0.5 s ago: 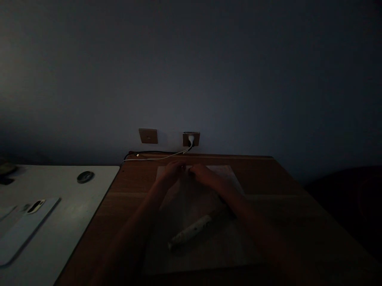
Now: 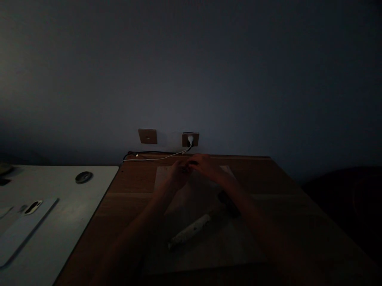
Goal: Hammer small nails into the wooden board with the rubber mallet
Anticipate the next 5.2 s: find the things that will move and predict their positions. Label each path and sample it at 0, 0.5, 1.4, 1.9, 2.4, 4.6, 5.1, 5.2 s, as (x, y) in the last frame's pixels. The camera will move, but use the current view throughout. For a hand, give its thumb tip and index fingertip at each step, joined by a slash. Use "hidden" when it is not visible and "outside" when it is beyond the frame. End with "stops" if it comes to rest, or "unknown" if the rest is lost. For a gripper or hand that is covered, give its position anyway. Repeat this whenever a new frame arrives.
rubber mallet with black head and white handle: (208, 218) (208, 218) (208, 218) (208, 218) (208, 218) (254, 220) stops
wooden board: (199, 210) (199, 210) (199, 210) (180, 211) (141, 210) (207, 216) stops
left hand: (190, 162)/(191, 165) (199, 182)/(198, 186) (147, 215)/(153, 206) (128, 220)/(128, 214) (85, 212)/(86, 214) (234, 279)/(249, 277) (196, 211)/(199, 213) (205, 204)/(211, 204)
right hand: (190, 166)/(185, 165) (207, 170)/(202, 168) (254, 222)/(252, 215) (232, 222)/(231, 216) (188, 231)/(187, 223) (251, 224)/(250, 207) (251, 224)/(249, 210) (251, 224)/(248, 210)

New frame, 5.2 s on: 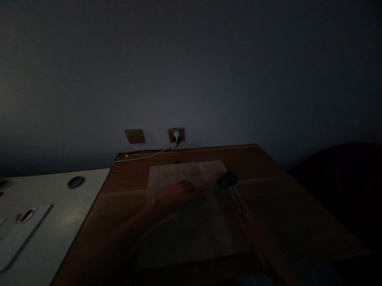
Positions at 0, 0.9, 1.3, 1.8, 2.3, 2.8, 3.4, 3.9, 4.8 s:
rubber mallet with black head and white handle: (238, 203) (243, 205) (240, 193) (235, 192) (234, 192) (233, 191) (239, 204) (240, 203) (225, 191)
left hand: (193, 194)/(199, 193) (211, 172)/(215, 170) (210, 173)/(214, 165) (211, 173)/(214, 164) (211, 173)/(215, 162) (212, 173)/(214, 162) (198, 187)/(203, 190) (204, 170)/(208, 168) (201, 173)/(205, 164)
right hand: (236, 207)/(234, 195) (235, 201)/(231, 196) (229, 185)/(227, 183) (225, 185)/(223, 179) (225, 185)/(222, 180) (224, 185)/(221, 178) (231, 197)/(229, 191) (234, 197)/(230, 190) (216, 184)/(214, 178)

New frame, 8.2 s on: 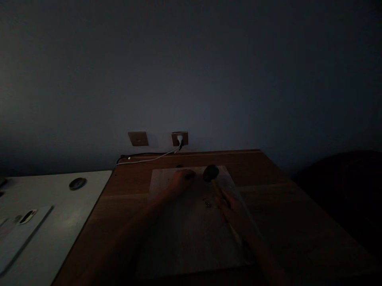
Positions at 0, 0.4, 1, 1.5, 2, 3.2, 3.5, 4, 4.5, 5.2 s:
rubber mallet with black head and white handle: (224, 203) (223, 201) (211, 196) (224, 197) (224, 201) (211, 198) (206, 196) (210, 197) (214, 197) (224, 202)
left hand: (191, 178)/(196, 176) (190, 178)/(195, 176) (190, 180)/(192, 168) (202, 203)/(202, 203) (196, 198)/(195, 199) (184, 179)/(188, 178) (184, 180)/(187, 169) (185, 180)/(186, 169) (184, 182)/(188, 175) (193, 186)/(198, 185)
right hand: (217, 197)/(214, 191) (214, 196)/(211, 193) (203, 190)/(200, 188) (214, 191)/(212, 188) (216, 196)/(213, 192) (203, 193)/(200, 191) (197, 193)/(195, 188) unknown

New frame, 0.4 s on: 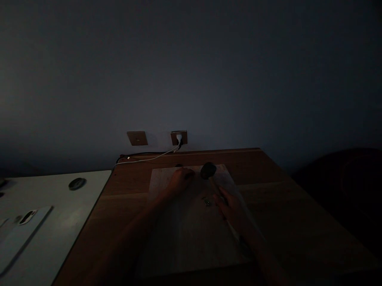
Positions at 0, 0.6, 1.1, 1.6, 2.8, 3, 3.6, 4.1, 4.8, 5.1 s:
rubber mallet with black head and white handle: (223, 199) (211, 195) (224, 196) (224, 200) (210, 196) (205, 195) (209, 195) (213, 196) (224, 200) (218, 199)
left hand: (190, 177)/(195, 175) (189, 179)/(192, 167) (201, 202)/(202, 202) (195, 197)/(195, 198) (183, 178)/(188, 177) (183, 179)/(187, 168) (184, 179)/(185, 168) (184, 181)/(187, 174) (193, 185)/(197, 184) (177, 177)/(181, 176)
right hand: (214, 195)/(211, 192) (202, 189)/(199, 186) (214, 190)/(212, 187) (215, 195)/(212, 191) (203, 192)/(200, 190) (196, 192)/(195, 187) unknown

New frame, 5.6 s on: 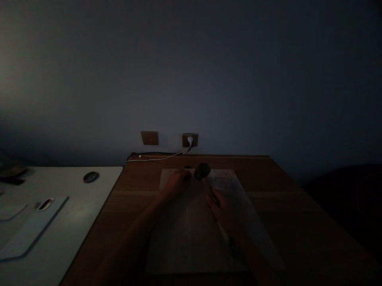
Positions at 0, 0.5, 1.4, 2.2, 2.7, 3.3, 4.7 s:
rubber mallet with black head and white handle: (214, 200) (208, 199) (230, 198) (232, 202) (225, 201) (210, 196) (202, 198)
left hand: (187, 179)/(190, 179) (187, 180)/(188, 168) (205, 194)/(211, 189) (201, 192)/(203, 194) (181, 179)/(183, 177) (181, 181)/(184, 178) (181, 181)/(184, 169)
right hand: (206, 194)/(204, 194) (198, 194)/(195, 191) (221, 193)/(219, 193) (223, 197)/(222, 197) (216, 196)/(214, 194) (200, 192)/(198, 190) (194, 195)/(191, 191)

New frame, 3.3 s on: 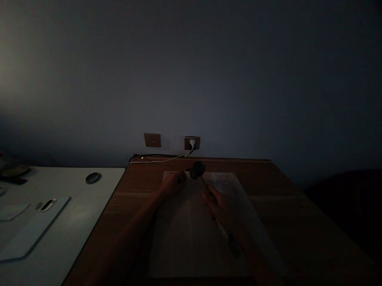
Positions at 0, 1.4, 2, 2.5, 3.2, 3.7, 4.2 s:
rubber mallet with black head and white handle: (212, 199) (204, 201) (226, 197) (220, 200) (205, 201) (200, 201) (197, 201)
left hand: (182, 183)/(185, 180) (182, 183)/(186, 171) (206, 202)/(212, 206) (178, 180)/(180, 178) (177, 182)/(180, 180) (178, 182)/(181, 176) (179, 183)/(181, 170)
right hand: (203, 194)/(200, 193) (196, 197)/(193, 193) (216, 190)/(217, 194) (211, 194)/(211, 196) (196, 194)/(195, 196) (191, 195)/(191, 196) (189, 196)/(186, 193)

